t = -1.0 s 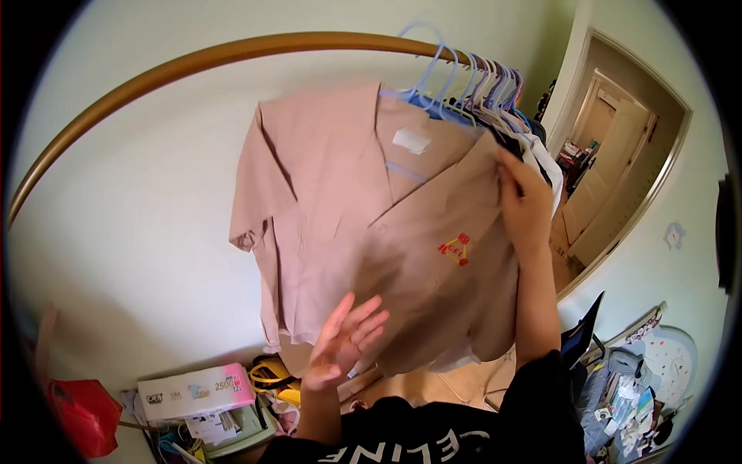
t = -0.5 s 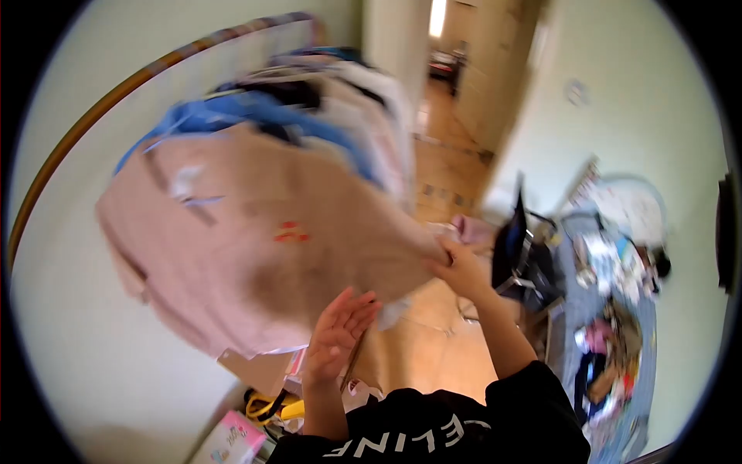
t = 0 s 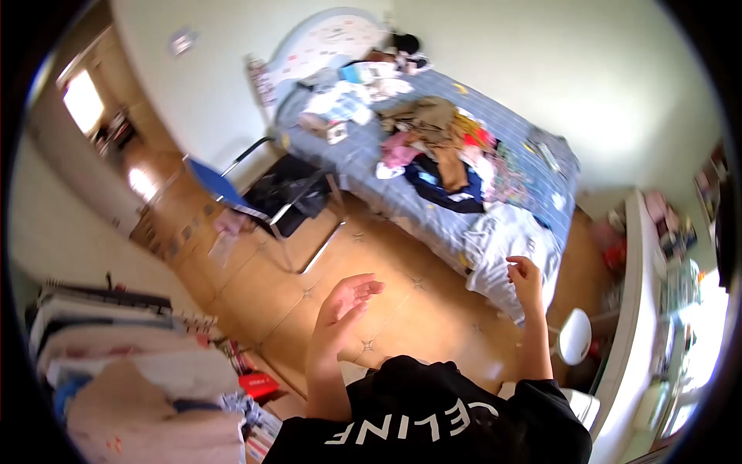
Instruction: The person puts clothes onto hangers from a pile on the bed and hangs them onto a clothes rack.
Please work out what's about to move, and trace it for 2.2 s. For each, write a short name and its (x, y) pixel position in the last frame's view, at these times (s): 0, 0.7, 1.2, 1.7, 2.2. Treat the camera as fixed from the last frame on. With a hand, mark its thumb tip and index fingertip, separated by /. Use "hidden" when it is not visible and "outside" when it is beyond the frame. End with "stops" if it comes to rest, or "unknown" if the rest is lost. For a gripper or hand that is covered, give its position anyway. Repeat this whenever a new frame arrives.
left hand: (367, 305)/(372, 277) (539, 190)/(545, 188) (554, 197)/(555, 196) (554, 218)/(553, 220) (549, 225)/(547, 225)
right hand: (510, 268)/(506, 261) (571, 255)/(569, 253) (571, 254)/(568, 253) (546, 225)/(546, 223) (555, 222)/(553, 218)

